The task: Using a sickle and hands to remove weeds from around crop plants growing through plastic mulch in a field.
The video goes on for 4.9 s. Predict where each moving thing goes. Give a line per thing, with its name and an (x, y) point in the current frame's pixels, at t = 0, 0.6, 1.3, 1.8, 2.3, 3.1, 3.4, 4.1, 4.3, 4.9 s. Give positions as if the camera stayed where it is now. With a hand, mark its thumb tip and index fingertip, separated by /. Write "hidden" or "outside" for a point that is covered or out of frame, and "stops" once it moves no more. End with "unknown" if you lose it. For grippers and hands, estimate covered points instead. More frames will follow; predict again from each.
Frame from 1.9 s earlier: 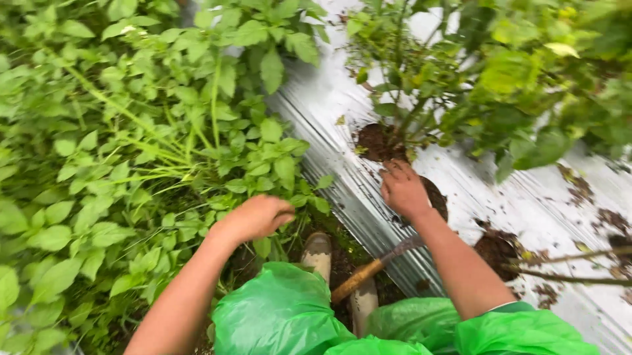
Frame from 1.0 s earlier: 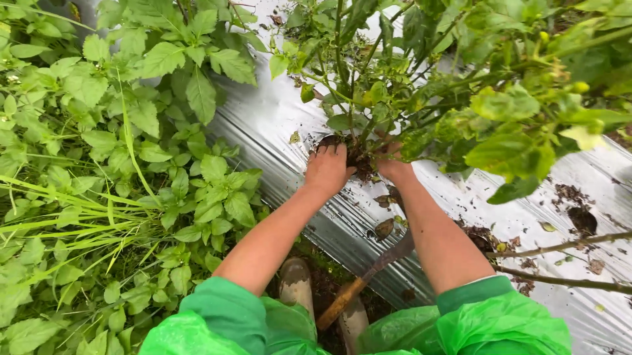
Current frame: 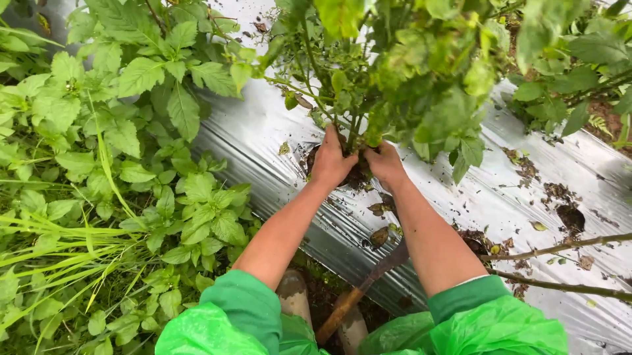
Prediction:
broad-leaved weed sprig: hidden hidden hidden (412, 182) (421, 135) (402, 174) stops
tall bushy chili plant: (380, 64) (378, 60) (453, 95) (410, 67) (351, 54) (325, 43) (331, 42) (340, 45) (339, 47) (348, 47)
left hand: (357, 154)/(330, 125) (355, 151)/(332, 122) (369, 181)/(361, 192) (362, 176)/(377, 166) (343, 162)/(359, 151) (342, 162)/(358, 151) (344, 163)/(359, 155) (339, 163)/(356, 159) (339, 163)/(355, 158) (345, 164)/(357, 158)
right hand: (364, 145)/(361, 143) (370, 167)/(373, 175) (376, 165)/(370, 170) (367, 178)/(366, 169) (362, 164)/(365, 161) (358, 174)/(367, 181) (367, 173)/(367, 181) (360, 194)/(365, 197) (357, 198)/(368, 202) (355, 193)/(362, 199)

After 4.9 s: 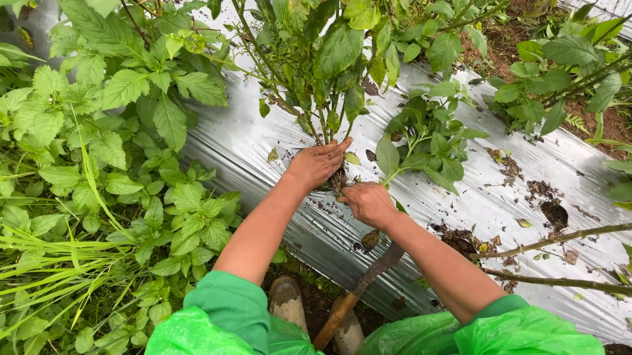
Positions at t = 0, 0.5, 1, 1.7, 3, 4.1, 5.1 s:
broad-leaved weed sprig: (388, 174) (372, 171) (354, 227) (282, 269) (244, 288) (250, 316) (271, 299)
tall bushy chili plant: (321, 54) (342, 60) (434, 121) (472, 302) stops
left hand: (329, 169)/(341, 162) (341, 174)/(345, 172) (350, 202)/(347, 178) (269, 268)/(254, 266) (235, 297)/(237, 295) outside/(225, 336) (285, 347)/outside
right hand: (341, 197)/(349, 203) (328, 204)/(332, 205) (300, 250)/(300, 250) (281, 342)/(263, 324) (250, 310)/(254, 264) (252, 319)/(251, 291) (285, 292)/(281, 262)

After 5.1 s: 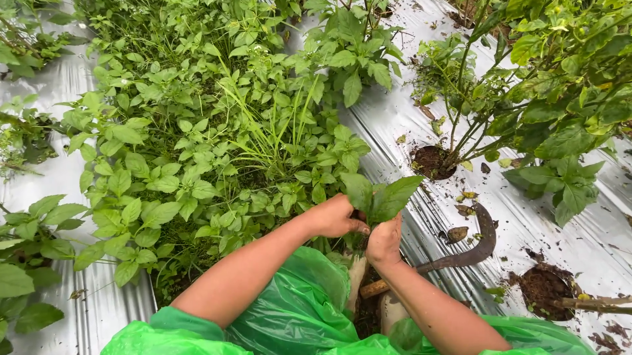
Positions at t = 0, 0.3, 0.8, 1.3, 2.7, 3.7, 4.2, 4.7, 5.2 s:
broad-leaved weed sprig: (375, 205) (380, 207) (383, 201) (377, 208) (383, 217) (378, 198) (378, 203) (383, 198) (386, 196)
left hand: (376, 230)/(347, 232) (377, 232)/(373, 219) (365, 218)/(357, 210) (370, 223)/(365, 213) (388, 188)/(393, 193) (374, 182)/(383, 166) (373, 192)/(385, 170) (381, 180)/(388, 179) (391, 194)/(391, 184)
right hand: (383, 212)/(387, 196) (390, 208)/(381, 193) (430, 192)/(415, 174) (385, 209)/(381, 193) (405, 198)/(406, 197) (377, 214)/(383, 182) (370, 215)/(388, 183) (382, 208)/(385, 188) (398, 208)/(393, 189)

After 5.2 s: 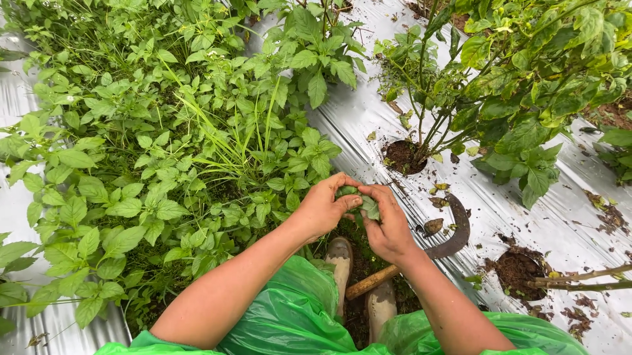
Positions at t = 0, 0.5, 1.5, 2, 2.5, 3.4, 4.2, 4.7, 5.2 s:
sickle with wooden handle: (437, 251) (437, 251) (437, 251) (437, 251) (437, 251) (423, 245) (424, 243) (422, 244) (420, 248)
tall bushy chili plant: (504, 76) (504, 76) (504, 76) (504, 76) (504, 76) (504, 76) (501, 75) (391, 50) (425, 57)
left hand: (362, 199)/(363, 188) (365, 203)/(366, 193) (363, 200)/(362, 193) (367, 202)/(367, 201) (345, 207)/(349, 200) (276, 276)/(290, 268) (474, 169)/(474, 172) (431, 138)/(423, 140) (415, 144)/(413, 146)
right hand: (372, 211)/(365, 193) (373, 196)/(374, 190) (377, 194)/(364, 204) (375, 199)/(368, 207) (373, 207)/(368, 208) (437, 241)/(444, 252) (442, 233)/(444, 243) (440, 234)/(438, 244) (487, 195)/(488, 196)

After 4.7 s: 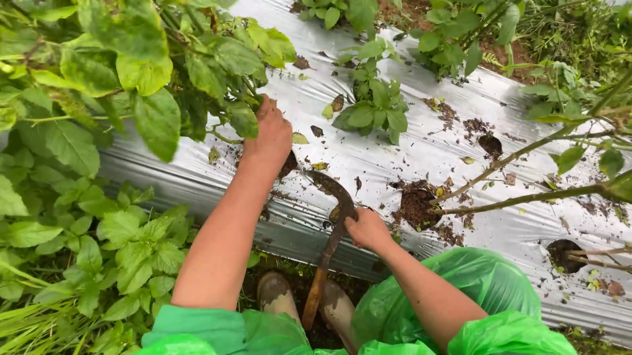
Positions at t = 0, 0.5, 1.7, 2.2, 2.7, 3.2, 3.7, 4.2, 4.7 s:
leafy weed clump with roots: (375, 106) (375, 106) (375, 106) (342, 60) (380, 70) (410, 92) (407, 92) (416, 106) (369, 120)
tall bushy chili plant: (148, 69) (215, 60) (187, 49) (164, 42) (165, 45) (171, 48) (171, 50) (172, 53) (169, 55)
left hand: (282, 127)/(274, 132) (268, 141)/(268, 144) (264, 140)/(267, 138) stops
right hand: (347, 220)/(350, 229) (365, 158)/(366, 155) (353, 137)/(362, 133) (335, 82)/(359, 68) (379, 82)/(373, 89) (401, 92)/(394, 103) (391, 110)/(398, 111) (381, 109)/(381, 109) (378, 93)/(374, 99)

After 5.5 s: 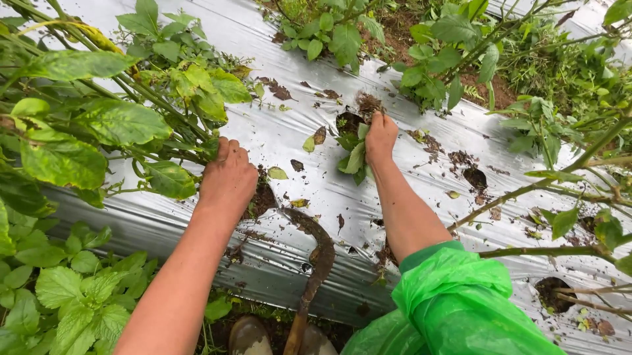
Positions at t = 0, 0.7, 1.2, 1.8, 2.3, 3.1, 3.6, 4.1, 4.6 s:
leafy weed clump with roots: (359, 140) (380, 153) (370, 147) (369, 135) (368, 138) (360, 146) (358, 137) (361, 134) (347, 158)
tall bushy chili plant: (99, 113) (98, 121) (91, 123) (89, 124) (86, 129) (86, 127) (86, 124) (81, 125) (50, 102)
left hand: (236, 179)/(237, 178) (235, 183)/(236, 182) (234, 184)/(238, 180) (233, 183)/(235, 180) (234, 185)/(236, 181) (232, 183)/(236, 180) (234, 183)/(237, 179) (230, 182)/(235, 178) (248, 177)/(251, 173)
right hand: (376, 115)/(369, 125) (393, 126)/(395, 130) (361, 133)/(376, 122) (372, 113)/(373, 111) (354, 126)/(366, 123) (335, 139)/(350, 119) (349, 121)/(360, 119) (364, 111)/(368, 111) (343, 131)/(345, 126)

